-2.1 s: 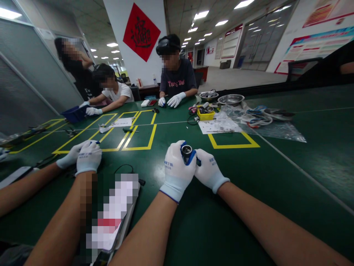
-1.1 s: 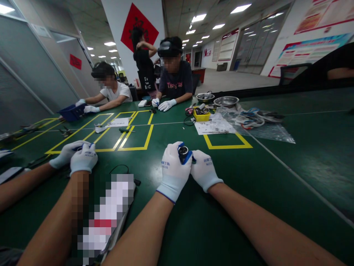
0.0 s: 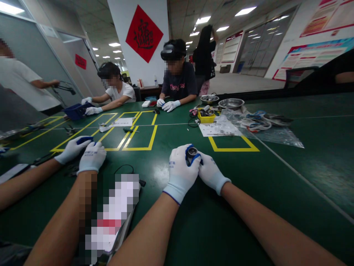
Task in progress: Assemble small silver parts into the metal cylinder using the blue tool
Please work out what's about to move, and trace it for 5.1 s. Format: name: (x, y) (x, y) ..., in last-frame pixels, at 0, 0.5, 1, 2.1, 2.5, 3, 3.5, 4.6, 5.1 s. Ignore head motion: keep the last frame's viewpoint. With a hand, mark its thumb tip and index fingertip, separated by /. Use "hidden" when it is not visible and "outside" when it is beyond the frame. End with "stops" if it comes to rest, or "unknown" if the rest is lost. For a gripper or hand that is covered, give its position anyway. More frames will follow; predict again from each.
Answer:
dark metal cylinder with silver rim: (192, 153) (191, 151) (189, 151) (186, 148) (187, 149) (185, 150) (187, 150) stops
left hand: (194, 155)/(192, 146) (194, 153)/(190, 147) (195, 153)/(186, 150) (188, 150)/(184, 143) (188, 151)/(186, 144) (190, 151)/(182, 150) (189, 153)/(186, 145) (192, 153)/(185, 148) (188, 154)/(186, 143)
right hand: (191, 159)/(185, 157) (191, 160)/(188, 165) (190, 160)/(187, 165) (187, 158)/(182, 159) (187, 159)/(184, 163) (186, 161)/(186, 168) (187, 159)/(183, 161) (190, 159)/(188, 163) (187, 159)/(182, 161)

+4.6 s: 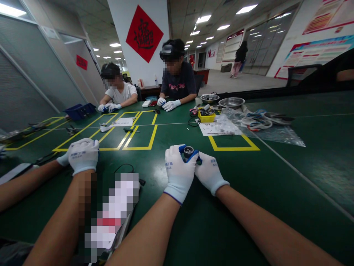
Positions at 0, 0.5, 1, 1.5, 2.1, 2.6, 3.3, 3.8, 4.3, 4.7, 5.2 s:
dark metal cylinder with silver rim: (188, 151) (187, 150) (190, 152) (189, 152) (189, 152) (191, 152) (198, 155) (201, 156) (197, 155) (194, 153) (190, 151)
left hand: (192, 153)/(185, 148) (188, 154)/(186, 142) (189, 154)/(189, 143) (189, 153)/(189, 144) (188, 152)/(190, 143) (187, 150)/(193, 143) (195, 152)/(201, 146) (197, 156)/(203, 145) (202, 158)/(205, 146) (201, 159)/(204, 145) (184, 150)/(187, 143)
right hand: (190, 158)/(188, 162) (187, 159)/(182, 160) (187, 161)/(183, 164) (189, 161)/(186, 167) (187, 159)/(184, 165) (185, 157)/(186, 164) (194, 163)/(202, 169) (187, 161)/(191, 167) unknown

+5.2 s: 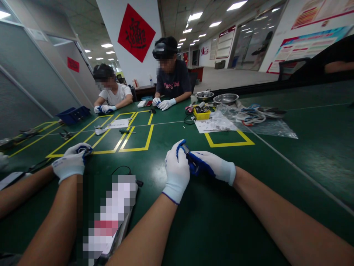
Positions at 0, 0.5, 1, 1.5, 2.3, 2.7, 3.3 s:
left hand: (180, 149)/(183, 141) (185, 148)/(192, 143) (183, 150)/(188, 142) (182, 151)/(187, 142) (191, 152)/(184, 139) (193, 151)/(184, 139) (190, 154)/(184, 144)
right hand: (185, 157)/(184, 160) (186, 161)/(187, 163) (185, 162)/(186, 165) (186, 158)/(185, 166) (190, 155)/(191, 161) stops

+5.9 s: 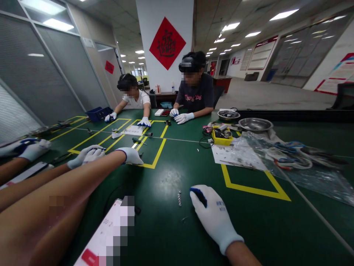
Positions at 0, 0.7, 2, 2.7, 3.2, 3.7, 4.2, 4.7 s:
dark metal cylinder with silver rim: hidden (149, 155) (195, 187) (203, 192) (205, 195) (203, 194) (201, 195) (197, 187)
right hand: (193, 192)/(189, 193) (191, 189)/(188, 185) (190, 190)/(194, 178) (195, 193)/(196, 185) (194, 194)/(195, 188) (193, 193)/(191, 185) (191, 194)/(191, 186) (193, 192)/(190, 180)

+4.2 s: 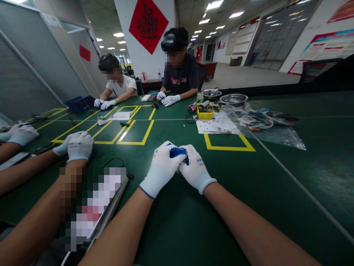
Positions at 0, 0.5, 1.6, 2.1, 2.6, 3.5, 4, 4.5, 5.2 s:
dark metal cylinder with silver rim: (185, 156) (182, 153) (183, 156) (187, 149) (189, 149) (188, 152) (187, 154) (186, 157) (185, 153)
left hand: (182, 154)/(180, 158) (181, 154)/(182, 160) (177, 154)/(177, 155) (162, 155)/(166, 149) (164, 161)/(165, 160) (180, 155)/(181, 147) (183, 157)/(183, 156) (182, 158)/(178, 159) (166, 149)/(169, 148)
right hand: (177, 158)/(177, 153) (179, 159)/(177, 150) (180, 156)/(175, 149) (181, 150)/(182, 144) (181, 149)/(183, 146) (180, 153)/(182, 153) (179, 158)/(180, 160) (177, 159)/(179, 160) (178, 154)/(180, 155)

